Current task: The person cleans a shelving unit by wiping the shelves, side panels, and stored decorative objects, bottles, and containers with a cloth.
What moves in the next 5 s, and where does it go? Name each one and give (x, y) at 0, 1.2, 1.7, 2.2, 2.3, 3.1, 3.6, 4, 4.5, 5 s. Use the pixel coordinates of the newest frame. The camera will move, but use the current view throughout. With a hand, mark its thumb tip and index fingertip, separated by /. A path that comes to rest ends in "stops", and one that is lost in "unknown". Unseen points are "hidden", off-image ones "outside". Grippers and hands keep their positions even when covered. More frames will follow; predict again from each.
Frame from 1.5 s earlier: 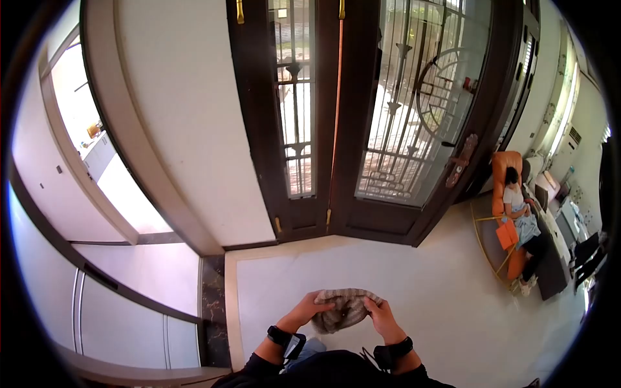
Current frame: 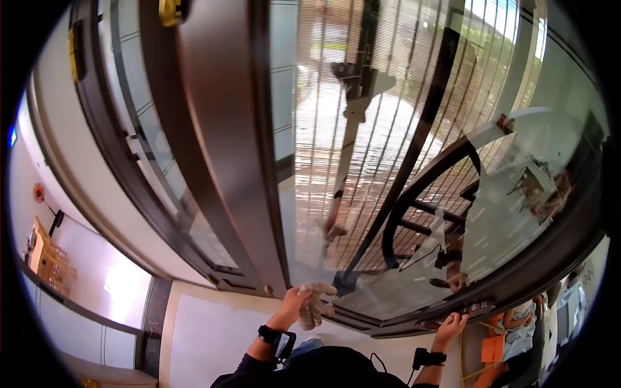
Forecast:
striped grey-brown cloth: (314, 304) (360, 348) (363, 348) (359, 344) (361, 344) (364, 319) (353, 361) outside outside outside
dark door with decorative glass panel: (398, 175) (431, 232) (445, 244) (464, 258) (465, 258) (360, 184) stops
left hand: (310, 292)/(318, 289) (354, 337)/(358, 332) (355, 341)/(358, 335) (350, 337)/(352, 330) (351, 336)/(354, 330) (383, 315)/(366, 301) (333, 360)/(334, 351) outside outside outside
right hand: (454, 314)/(453, 314) (438, 320)/(436, 319) (434, 317)/(435, 323) (433, 318)/(434, 322) (435, 317)/(436, 321) (427, 321)/(425, 326) (367, 363)/(371, 340) outside outside outside

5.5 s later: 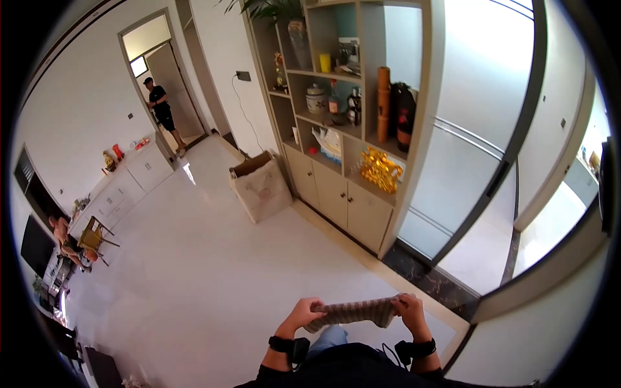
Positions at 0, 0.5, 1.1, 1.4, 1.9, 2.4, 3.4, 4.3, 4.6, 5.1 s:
striped grey-brown cloth: (354, 312) (373, 216) (420, 124) (424, 106) (413, 141) (421, 108) (420, 101) (415, 112) (414, 115) (418, 108)
left hand: (326, 314)/(324, 308) (337, 213)/(333, 212) (391, 119)/(394, 114) (413, 110)/(414, 100) (403, 150)/(412, 136) (412, 117)/(419, 104) (411, 101)/(417, 89) (404, 113)/(412, 100) (406, 125)/(413, 110) (411, 114)/(416, 99)
right hand: (394, 303)/(396, 303) (404, 215)/(408, 213) (440, 130)/(443, 126) (428, 109)/(437, 101) (417, 142)/(425, 141) (423, 110)/(438, 108) (425, 113)/(437, 107) (427, 111)/(438, 108) (416, 112)/(430, 110) (422, 112)/(433, 103)

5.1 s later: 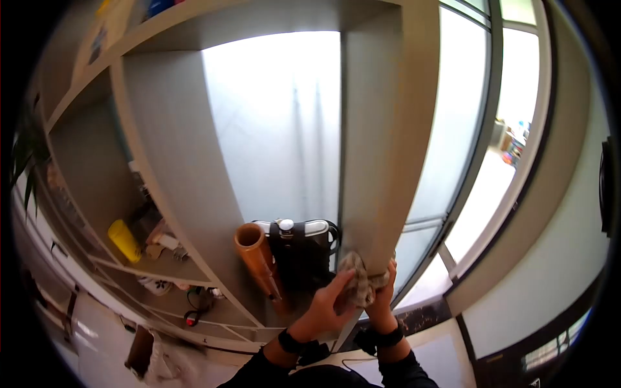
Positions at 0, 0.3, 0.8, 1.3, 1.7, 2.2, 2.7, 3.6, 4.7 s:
striped grey-brown cloth: (359, 282) (360, 284) (358, 296) (356, 303) (362, 274) (353, 315) (314, 343) (306, 326) (267, 359)
left hand: (353, 304)/(350, 270) (354, 310)/(352, 272) (355, 318)/(347, 283) (352, 322)/(345, 288) (355, 302)/(349, 261) (332, 334)/(343, 310) (284, 332)/(289, 329) (284, 331)/(293, 325) (259, 357)/(254, 349)
right hand: (364, 280)/(381, 259) (360, 282)/(387, 264) (359, 294)/(373, 273) (359, 299)/(371, 276) (371, 273)/(389, 242) (384, 325)/(388, 320) (354, 338)/(358, 336) (320, 330)/(323, 318) (326, 349)/(321, 345)

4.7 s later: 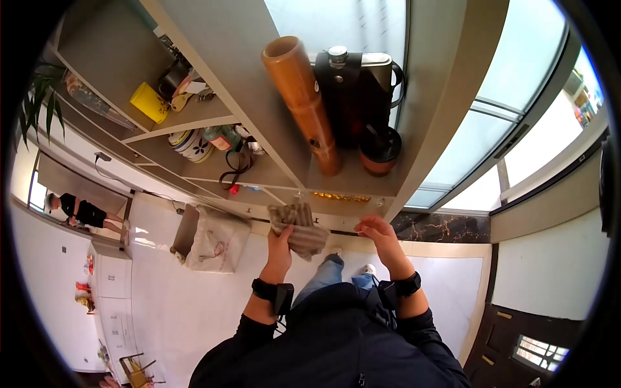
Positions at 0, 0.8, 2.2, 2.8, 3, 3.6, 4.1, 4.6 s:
striped grey-brown cloth: (299, 229) (261, 192) (249, 201) (274, 224) (265, 220) (245, 204) (235, 202) (237, 204)
brown bamboo tube: (304, 105) (304, 105) (248, 235) (196, 239) (201, 237) (323, 225) (304, 124) (291, 102)
left hand: (289, 225)/(287, 216) (253, 187)/(258, 177) (231, 193)/(254, 192) (271, 213)/(280, 211) (262, 211)/(267, 209) (237, 188)/(242, 182) (217, 190)/(223, 181) (220, 191)/(228, 185)
right hand: (366, 227)/(362, 220) (302, 126)/(337, 99) (227, 274)/(279, 237) (179, 250)/(190, 223) (183, 251)/(200, 224) (322, 275)/(414, 251) (293, 118)/(320, 100) (282, 96)/(308, 76)

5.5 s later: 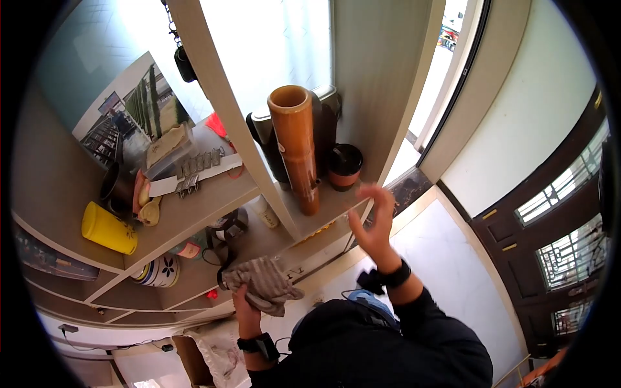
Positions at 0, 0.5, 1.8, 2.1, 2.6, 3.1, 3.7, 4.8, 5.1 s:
striped grey-brown cloth: (264, 283) (336, 279) (218, 306) (206, 306) (214, 299) (239, 291) (283, 272) (395, 182) (403, 132)
left hand: (238, 285)/(239, 273) (317, 270)/(331, 265) (196, 324)/(182, 308) (179, 324)/(168, 314) (195, 294)/(182, 285) (227, 288)/(211, 272) (272, 273)/(257, 254) (353, 218)/(353, 212) (409, 167)/(390, 134)
right hand: (347, 214)/(374, 182) (345, 272)/(341, 259) (251, 301)/(246, 291) (262, 298)/(261, 293) (260, 309)/(254, 300) (290, 297)/(287, 289) (329, 273)/(326, 266) (431, 145)/(430, 142) (424, 116)/(419, 96)

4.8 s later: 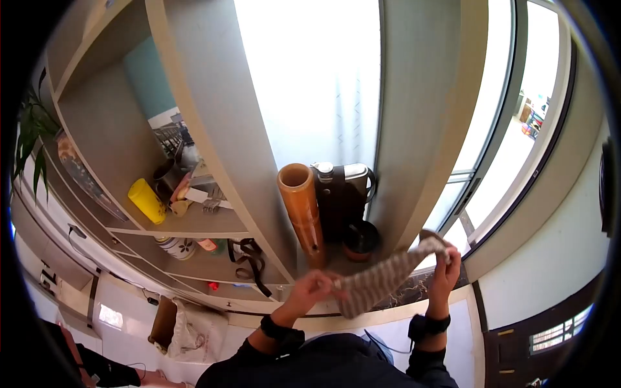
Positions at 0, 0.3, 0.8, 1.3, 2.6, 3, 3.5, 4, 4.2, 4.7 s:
striped grey-brown cloth: (383, 276) (401, 236) (449, 164) (412, 210) (348, 295) (268, 319) (131, 276) (117, 236) (129, 246) (121, 240)
left hand: (327, 289)/(330, 284) (386, 272)/(379, 235) (449, 201)/(393, 161) (421, 223)/(382, 209) (338, 293)/(344, 280) (257, 320)/(265, 311) (116, 272)/(117, 265) (114, 241)/(113, 223) (126, 257)/(126, 239) (115, 249)/(119, 228)
right hand: (443, 254)/(444, 251) (437, 225)/(443, 202) (457, 164)/(461, 125) (409, 216)/(417, 188) (360, 281)/(372, 267) (281, 314)/(274, 301) (148, 277)/(147, 268) (118, 244)/(120, 230) (131, 256)/(135, 240) (125, 247)/(128, 233)

